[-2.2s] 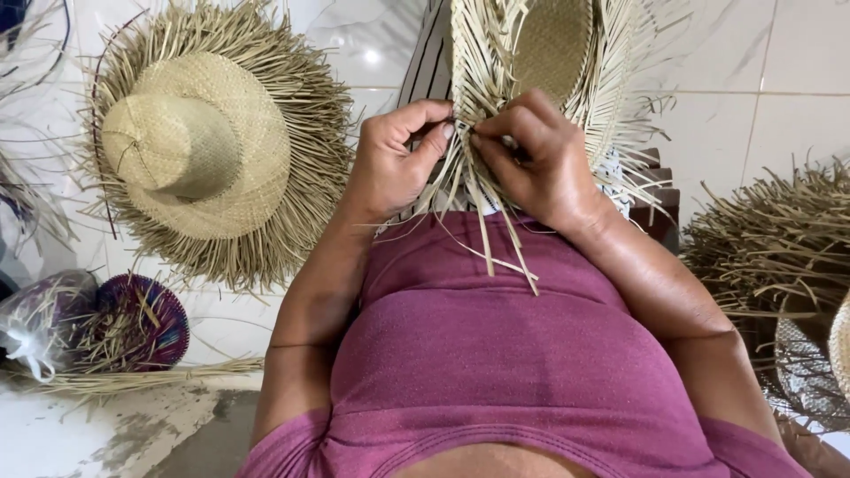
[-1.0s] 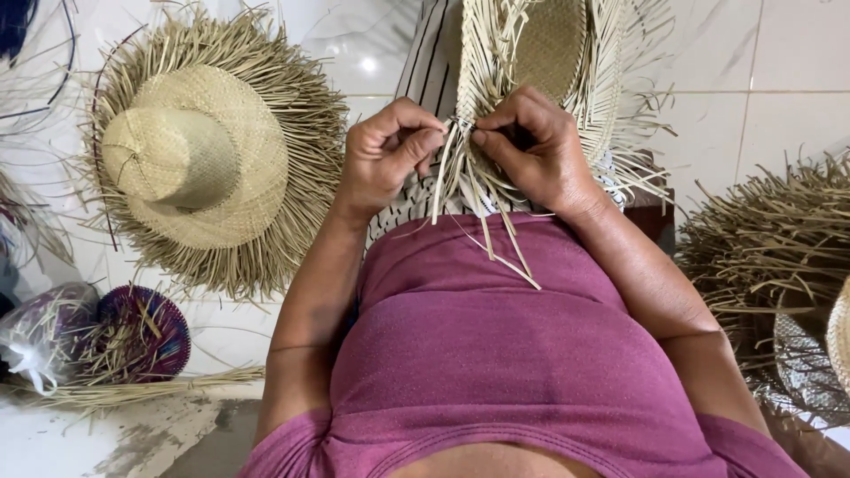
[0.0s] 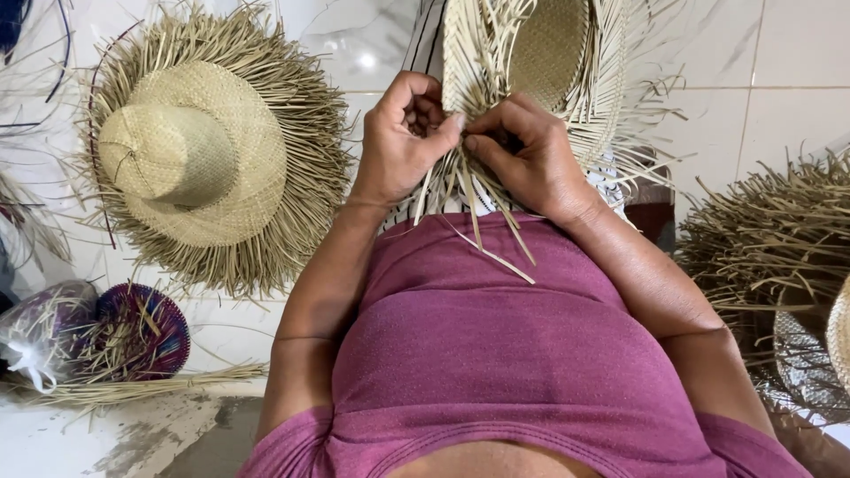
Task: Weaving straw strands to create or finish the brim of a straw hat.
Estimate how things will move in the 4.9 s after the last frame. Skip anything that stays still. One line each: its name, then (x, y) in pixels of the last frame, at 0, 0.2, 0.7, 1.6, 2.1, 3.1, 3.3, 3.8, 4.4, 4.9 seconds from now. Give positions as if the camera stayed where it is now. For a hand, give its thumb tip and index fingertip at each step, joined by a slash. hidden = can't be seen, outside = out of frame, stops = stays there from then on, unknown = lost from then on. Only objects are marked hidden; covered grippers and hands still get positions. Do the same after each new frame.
left hand: (459, 127)/(445, 101) (450, 136)/(443, 120) (463, 125)/(459, 128) (451, 113)/(439, 136) (449, 120)/(436, 147) (451, 130)/(444, 113) (446, 130)/(443, 117) (444, 133)/(441, 122) (442, 140)/(444, 118) (444, 139)/(444, 110)
right hand: (472, 143)/(479, 142) (474, 141)/(474, 133) (477, 144)/(467, 127) (508, 172)/(488, 146) (527, 149)/(515, 124) (482, 160)/(468, 141) (482, 157)/(468, 138) (481, 155)/(470, 139) stops

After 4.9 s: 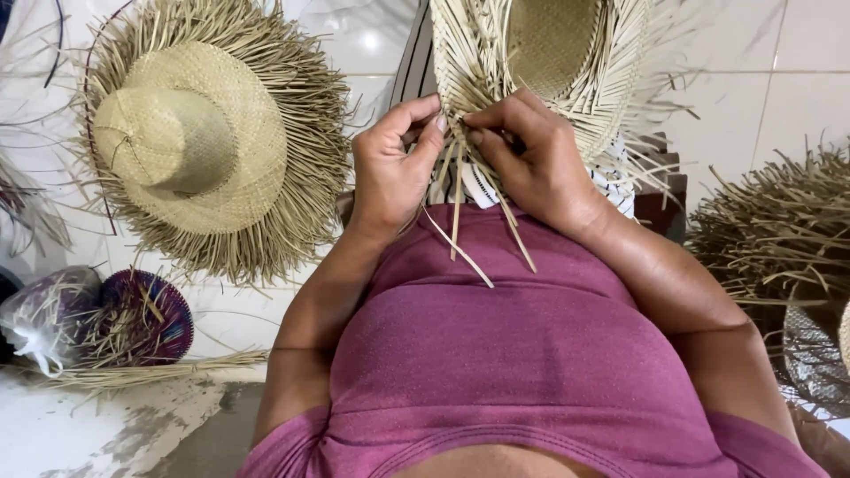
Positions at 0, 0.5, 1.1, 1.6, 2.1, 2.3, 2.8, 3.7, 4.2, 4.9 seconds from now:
left hand: (444, 128)/(443, 97) (455, 130)/(462, 107) (446, 124)/(459, 120) (440, 129)/(463, 124) (442, 158)/(444, 142) (440, 134)/(436, 127) (445, 126)/(444, 115) (460, 124)/(442, 88) (438, 115)/(422, 79) (457, 124)/(457, 123)
right hand: (478, 139)/(473, 127) (483, 134)/(493, 132) (481, 136)/(491, 130) (476, 138)/(483, 128) (476, 142)/(481, 129) (476, 142)/(482, 128) (474, 143)/(479, 132) (477, 137)/(474, 127) (479, 133)/(474, 120) (503, 145)/(475, 121)

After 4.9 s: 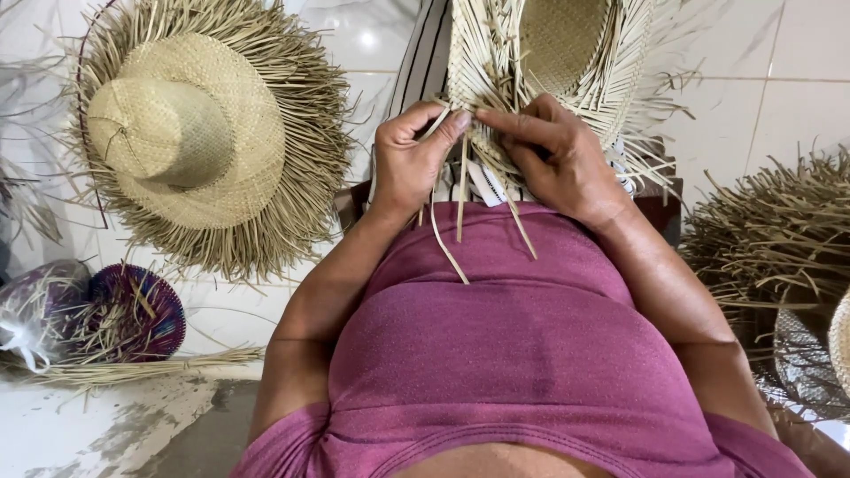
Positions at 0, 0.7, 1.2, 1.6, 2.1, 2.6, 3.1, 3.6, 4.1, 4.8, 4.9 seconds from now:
left hand: (467, 121)/(467, 120) (437, 118)/(443, 112) (457, 92)/(451, 107) (463, 107)/(459, 111) (458, 105)/(462, 96) (458, 118)/(455, 110) (462, 114)/(459, 110) (459, 126)/(464, 117) (455, 122)/(464, 124) (462, 127)/(467, 128) (472, 140)/(474, 129)
right hand: (510, 145)/(484, 118) (538, 163)/(517, 136) (532, 163)/(509, 139) (585, 128)/(583, 105) (498, 142)/(490, 125) (497, 141)/(492, 129) (497, 140)/(492, 126) (497, 146)/(496, 136) stops

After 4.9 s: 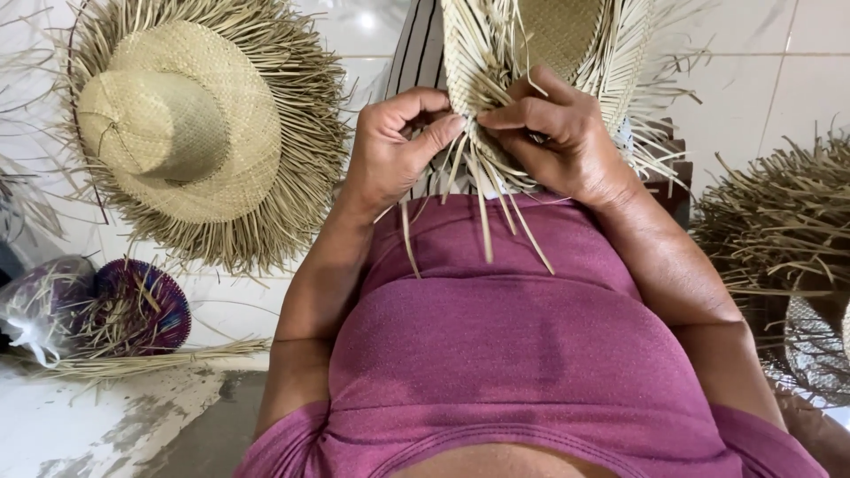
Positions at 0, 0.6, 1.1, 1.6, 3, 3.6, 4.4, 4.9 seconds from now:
unfinished woven straw hat: (545, 60) (548, 61) (556, 47) (558, 45) (553, 45) (549, 45) (554, 42) (546, 44)
left hand: (462, 128)/(464, 116) (460, 153)/(455, 167) (439, 100)/(465, 95) (455, 114)/(467, 112) (456, 114)/(452, 104) (462, 116)/(445, 96) (466, 112)/(468, 104) (450, 100)/(448, 94)
right hand: (490, 136)/(483, 122) (489, 129)/(497, 126) (492, 123)/(496, 119) (489, 120)/(492, 117) (488, 126)/(491, 120) (486, 130)/(493, 128) (489, 120)/(482, 104) (535, 139)/(504, 117)

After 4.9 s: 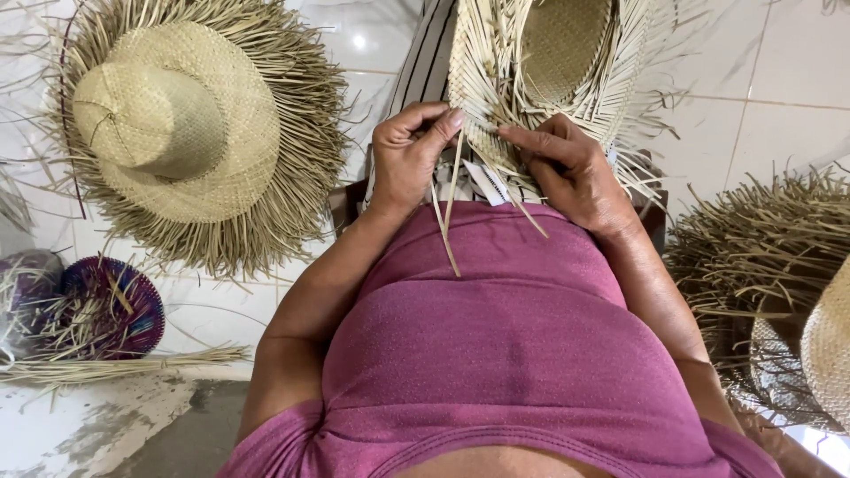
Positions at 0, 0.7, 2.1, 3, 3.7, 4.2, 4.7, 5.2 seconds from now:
unfinished woven straw hat: (550, 73) (550, 82) (545, 85) (549, 86) (554, 85) (551, 84) (555, 85) (569, 79)
left hand: (459, 117)/(456, 112) (455, 135)/(454, 108) (467, 131)/(461, 133) (465, 110)/(470, 105) (460, 117)/(467, 107) (467, 128)/(473, 122) (459, 138)/(476, 122) (461, 131)/(465, 86)
right hand: (534, 160)/(507, 137) (500, 152)/(490, 134) (500, 152)/(496, 144) (497, 143)/(497, 131) (492, 144)/(492, 137) (498, 147)/(498, 139) (507, 149)/(504, 143) (497, 128)/(509, 133)

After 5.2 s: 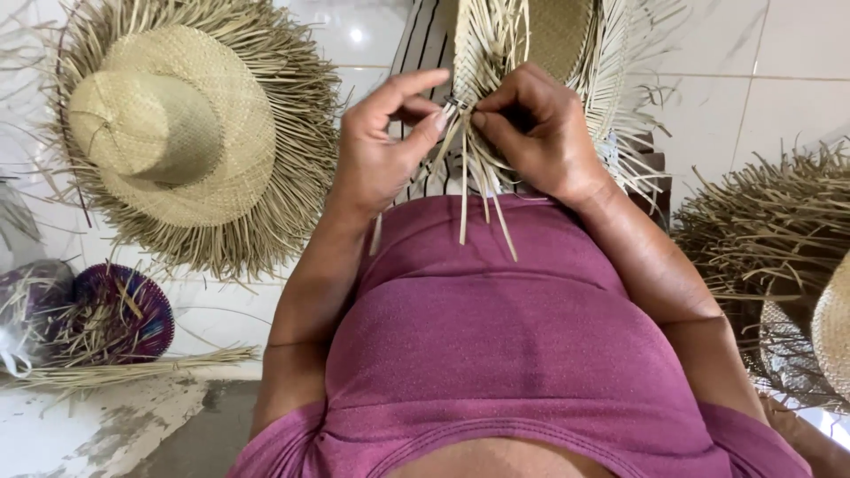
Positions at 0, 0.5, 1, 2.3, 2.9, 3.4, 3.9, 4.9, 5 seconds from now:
unfinished woven straw hat: (547, 66) (548, 56) (557, 53) (560, 55) (555, 56) (550, 55) (540, 45) (541, 55) (539, 57)
left hand: (442, 125)/(442, 79) (414, 95)/(433, 68) (458, 94)/(481, 93) (452, 121)/(452, 120) (463, 105)/(457, 96) (429, 84)/(423, 57) (457, 111)/(458, 110) (432, 99)/(431, 83) (432, 98)/(434, 92)
right hand: (480, 121)/(491, 125) (489, 115)/(503, 113) (492, 112)/(506, 107) (488, 114)/(499, 112) (484, 118)/(494, 114) (496, 111)/(477, 88) (483, 120)/(461, 98) (530, 152)/(515, 133) (529, 153)/(514, 133)

